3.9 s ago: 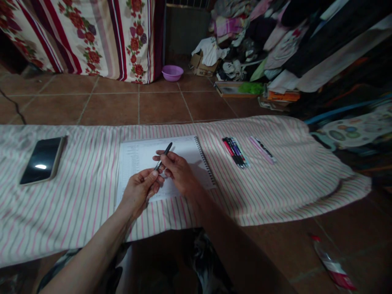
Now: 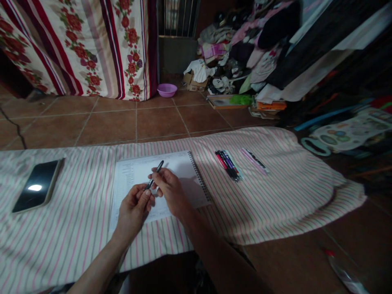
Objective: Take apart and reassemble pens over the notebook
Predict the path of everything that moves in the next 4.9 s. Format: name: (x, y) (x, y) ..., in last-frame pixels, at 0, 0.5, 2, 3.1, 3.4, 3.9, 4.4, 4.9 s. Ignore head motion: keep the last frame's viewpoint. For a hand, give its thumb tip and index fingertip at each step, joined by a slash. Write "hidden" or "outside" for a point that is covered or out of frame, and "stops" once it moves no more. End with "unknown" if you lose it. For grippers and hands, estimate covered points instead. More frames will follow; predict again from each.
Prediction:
left hand: (152, 191)/(150, 189) (153, 192)/(152, 190) (148, 191)/(146, 183) (148, 190)/(144, 187) stops
right hand: (152, 175)/(152, 173) (150, 176)/(152, 175) (153, 176)/(151, 173) (152, 176)/(151, 174) (152, 177)/(150, 174) (150, 177)/(153, 178) (150, 177)/(150, 181) (146, 182)/(146, 183)

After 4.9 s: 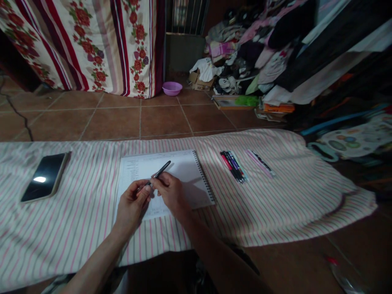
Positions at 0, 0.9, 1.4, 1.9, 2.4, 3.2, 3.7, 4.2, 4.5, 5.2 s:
black pen barrel: (160, 171) (163, 173) (162, 171) (164, 173) (163, 173) (159, 177) (158, 179) (162, 174) stops
thin pen refill with silver section: (146, 185) (148, 184) (149, 183) (151, 185) (149, 185) hidden hidden (144, 193) (147, 191) (145, 188)
left hand: (151, 187)/(149, 184) (152, 186)/(151, 183) (153, 186)/(151, 183) (154, 187)/(153, 185) (152, 187)/(152, 185) (147, 192)/(150, 187) (147, 193)/(148, 189) (140, 183)/(154, 179) (136, 188)/(151, 179) (141, 194)/(149, 182)
right hand: (151, 179)/(151, 180) (159, 173)/(160, 168) (160, 172)/(160, 168) (159, 172)/(160, 172) (161, 171)/(162, 172) (153, 180)/(155, 179) (152, 182)/(153, 180) (162, 170)/(162, 169) (166, 166)/(165, 168) (164, 166)/(165, 167)

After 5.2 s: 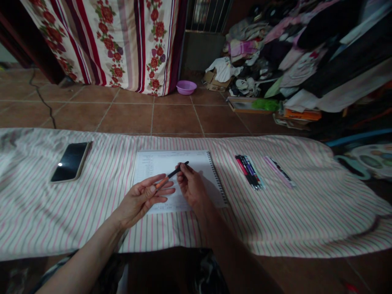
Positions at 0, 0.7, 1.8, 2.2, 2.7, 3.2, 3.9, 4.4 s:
black pen barrel: (178, 170) (177, 171) (203, 163) (198, 168) (188, 173) (190, 171) (189, 171) (193, 170)
thin pen refill with silver section: (162, 183) (161, 186) (167, 184) (165, 175) (169, 178) (172, 177) (170, 183) (174, 181)
left hand: (159, 188)/(166, 177) (160, 185)/(167, 184) (161, 189)/(163, 190) (159, 182)/(161, 184) (169, 184)/(169, 184) (169, 184)/(172, 186) (173, 186)/(175, 186) (177, 185)/(178, 184)
right hand: (180, 164)/(181, 165) (180, 165)/(179, 164) (207, 159)/(206, 158) (192, 160)/(192, 166) (176, 167)/(178, 174) (179, 166)/(179, 175) (177, 167)/(178, 176) (181, 166)/(181, 176)

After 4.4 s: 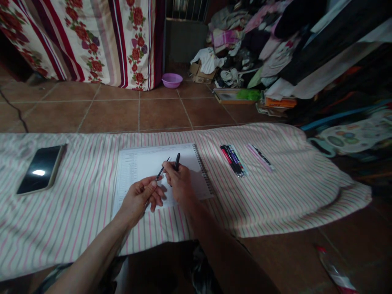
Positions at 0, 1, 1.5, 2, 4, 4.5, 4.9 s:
black pen barrel: (177, 164) (178, 165) (174, 166) (186, 160) (175, 161) stops
left hand: (160, 182)/(163, 180) (162, 180)/(166, 179) (161, 179)/(164, 181) (156, 182)/(158, 182) (157, 189)/(160, 190) unknown
right hand: (164, 162)/(165, 171) (165, 163)/(165, 173) (162, 163)/(162, 176) (191, 151)/(186, 153) (178, 154)/(173, 154) (176, 155)/(171, 155) (175, 156)/(170, 156)

